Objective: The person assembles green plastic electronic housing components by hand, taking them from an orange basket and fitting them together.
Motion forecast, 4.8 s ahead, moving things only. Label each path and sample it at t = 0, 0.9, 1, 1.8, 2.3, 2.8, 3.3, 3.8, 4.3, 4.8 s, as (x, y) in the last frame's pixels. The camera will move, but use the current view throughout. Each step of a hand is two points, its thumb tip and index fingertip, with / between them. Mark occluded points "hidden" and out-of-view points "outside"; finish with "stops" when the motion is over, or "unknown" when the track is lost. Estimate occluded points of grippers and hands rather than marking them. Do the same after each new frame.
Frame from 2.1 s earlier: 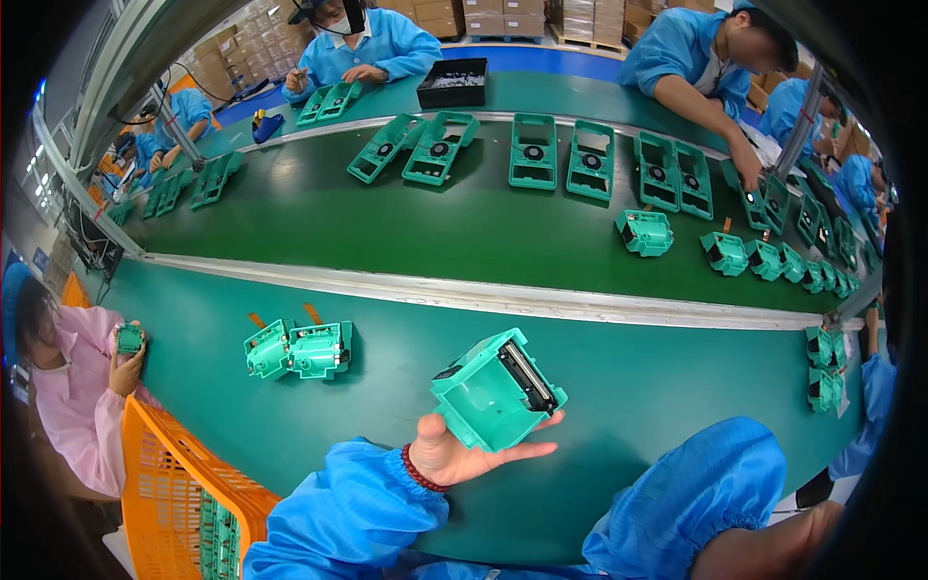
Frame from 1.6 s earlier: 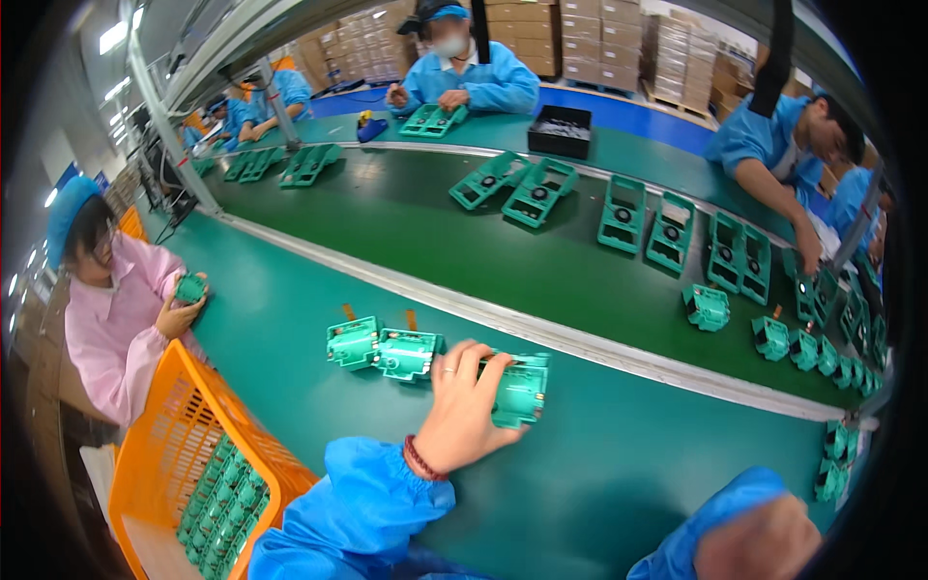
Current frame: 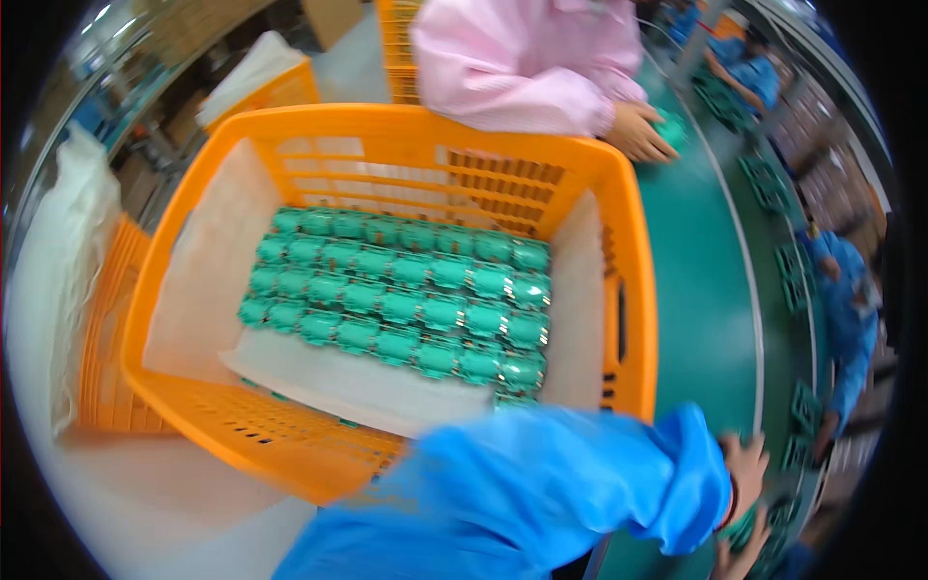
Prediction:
green plastic housing with ribbon cable: (741, 529) (454, 410) (460, 415) (468, 413) hidden hidden hidden hidden hidden hidden
green plastic housing with ribbon cable: hidden (404, 408) (412, 412) (428, 405) hidden hidden hidden hidden hidden hidden
green plastic housing with ribbon cable: hidden (364, 390) (371, 394) (389, 386) hidden hidden hidden hidden hidden hidden
left hand: (741, 489)/(749, 468) (380, 425)/(392, 389) (387, 428)/(399, 393) (400, 420)/(417, 386) (673, 514)/(741, 456) (706, 578)/(726, 563) outside/(724, 567) outside outside outside
right hand: (729, 530)/(763, 499) (421, 433)/(429, 394) (427, 438)/(438, 399) (499, 415)/(495, 392) outside/(696, 568) outside outside outside outside outside

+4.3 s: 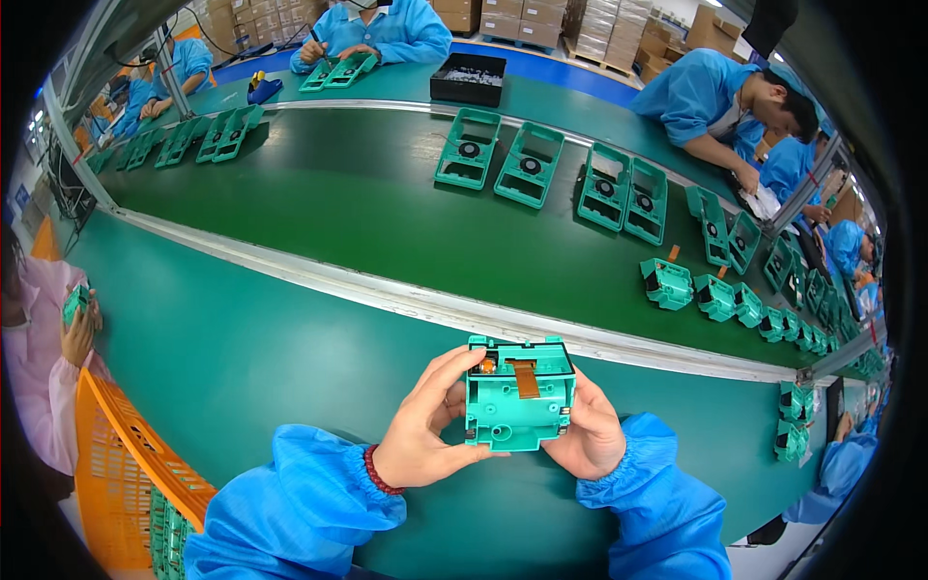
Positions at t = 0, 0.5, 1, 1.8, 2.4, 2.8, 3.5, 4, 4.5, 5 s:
green plastic housing with ribbon cable: (518, 394) (536, 402) (541, 400) (415, 354) (393, 397) stops
green plastic housing with ribbon cable: (667, 283) (667, 283) (667, 283) (667, 283) (590, 387) (573, 407) (599, 417) (606, 411) (591, 429) (488, 390)
left hand: (494, 451)/(482, 350) (502, 453)/(499, 375) (512, 446)/(508, 368) (395, 406)/(383, 314) (555, 463)/(540, 359) (548, 464)/(541, 372) (564, 469)/(567, 380) (564, 446)/(581, 401) (555, 497)/(568, 401) (468, 431)/(469, 361)
right hand: (567, 394)/(534, 354) (582, 399)/(546, 366) (556, 441)/(552, 387) (638, 309)/(676, 273) (589, 411)/(620, 343) (619, 423)/(594, 364) (635, 413)/(599, 390) (630, 438)/(610, 399) (608, 491)/(648, 408) (716, 304)/(741, 286)

